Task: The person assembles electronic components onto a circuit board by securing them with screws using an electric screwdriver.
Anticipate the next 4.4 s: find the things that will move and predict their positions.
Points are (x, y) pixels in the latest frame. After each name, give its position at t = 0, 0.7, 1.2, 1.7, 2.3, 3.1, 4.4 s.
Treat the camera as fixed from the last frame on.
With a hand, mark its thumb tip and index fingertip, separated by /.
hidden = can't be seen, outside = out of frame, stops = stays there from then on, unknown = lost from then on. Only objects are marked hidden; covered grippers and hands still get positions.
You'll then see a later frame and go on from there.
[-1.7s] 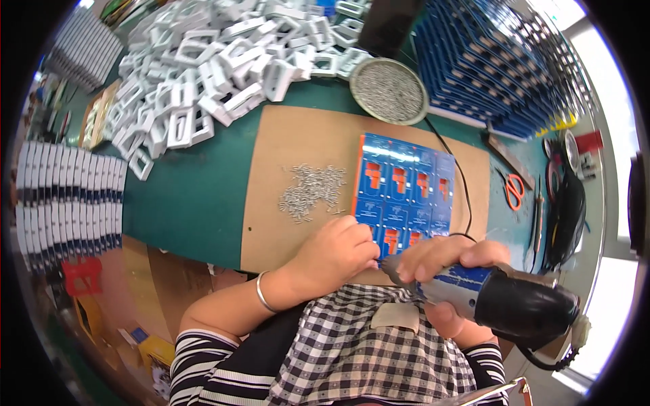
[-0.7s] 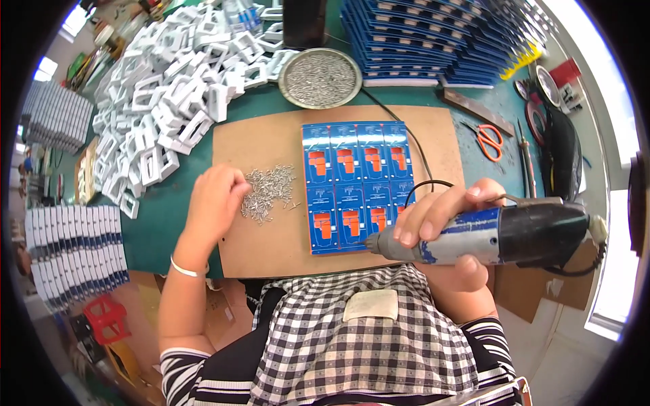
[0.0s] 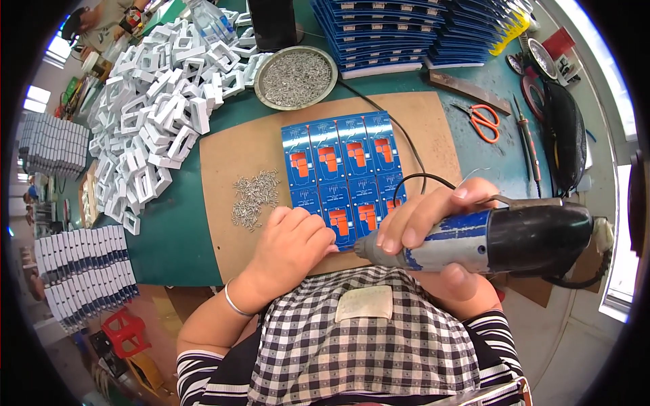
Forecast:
blue, grey and black electric screwdriver: (485, 242) (396, 279) (377, 198) (459, 223) (503, 242) (489, 254) (417, 277)
left hand: (330, 250)/(327, 241) (337, 253)/(333, 241) (236, 187)/(234, 181) (232, 183)/(230, 177) (338, 240)/(342, 237) (346, 248)/(350, 236) (359, 248)/(355, 237)
right hand: (426, 280)/(456, 188) (333, 312)/(361, 236) (344, 245)/(351, 166) (413, 264)/(428, 171) (448, 279)/(484, 199) (426, 294)/(468, 211) (357, 306)/(376, 235)

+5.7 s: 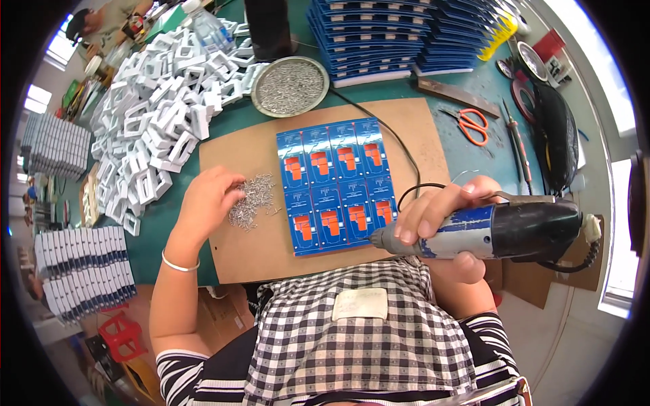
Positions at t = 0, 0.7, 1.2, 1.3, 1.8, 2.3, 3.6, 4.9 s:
blue, grey and black electric screwdriver: (487, 231) (498, 228) (500, 237) (500, 239) (484, 245) (456, 252) (513, 226) (461, 265)
left hand: (239, 193)/(236, 189) (293, 222)/(291, 216) (339, 245)/(345, 240) (338, 244)/(344, 239) (345, 244)/(347, 237) (351, 243)/(350, 236) (303, 224)/(304, 217) (363, 239)/(368, 231)
right hand: (462, 273)/(471, 186) (478, 261)/(479, 177) (468, 273)/(484, 190) (466, 271)/(483, 186) (426, 287)/(462, 197) (401, 291)/(428, 208) (496, 253)/(506, 181) (402, 282)/(435, 221)

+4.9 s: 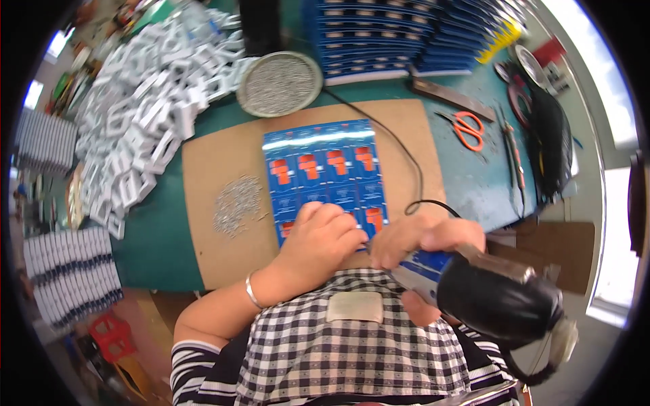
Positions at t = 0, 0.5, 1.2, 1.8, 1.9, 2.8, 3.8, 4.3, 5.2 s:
blue, grey and black electric screwdriver: (455, 284) (454, 238) (515, 244) (513, 248) (514, 251) (476, 274) (456, 288) (466, 187) (509, 225)
left hand: (351, 244)/(356, 236) (232, 192)/(231, 184) (233, 189)/(235, 184) (351, 244)/(354, 242) (362, 245)/(358, 244) (357, 244)/(362, 238) (357, 246)/(362, 235) (231, 180)/(230, 175) (272, 210)/(273, 206)
right hand: (394, 298)/(431, 240) (414, 281)/(432, 199) (489, 272)/(499, 194) (471, 276)/(500, 207) (469, 278)/(502, 209) (424, 294)/(460, 229) (397, 313)/(433, 247) (473, 198)/(457, 147) (497, 250)/(502, 183)

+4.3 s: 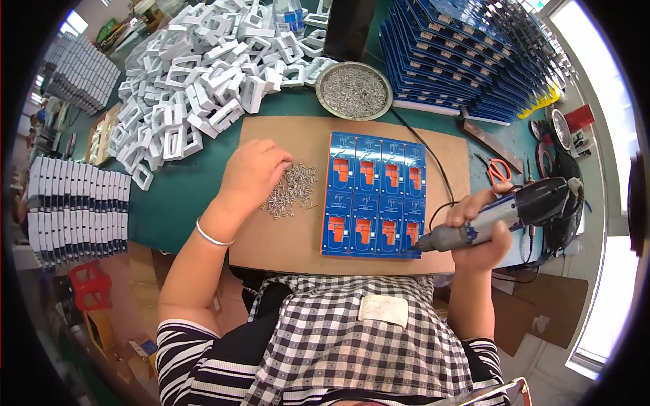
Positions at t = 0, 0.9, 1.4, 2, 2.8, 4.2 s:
blue, grey and black electric screwdriver: (500, 216) (526, 254) (529, 269) (526, 283) (507, 253) (498, 196)
left hand: (285, 163)/(285, 159) (323, 201)/(326, 197) (395, 249)/(405, 246) (404, 249)/(410, 245) (379, 236)/(396, 221) (320, 243)/(321, 202)
right hand: (505, 225)/(497, 184) (515, 271)/(525, 220) (513, 285)/(524, 235) (491, 295)/(525, 248) (453, 270)/(485, 227) (417, 246)/(421, 220)

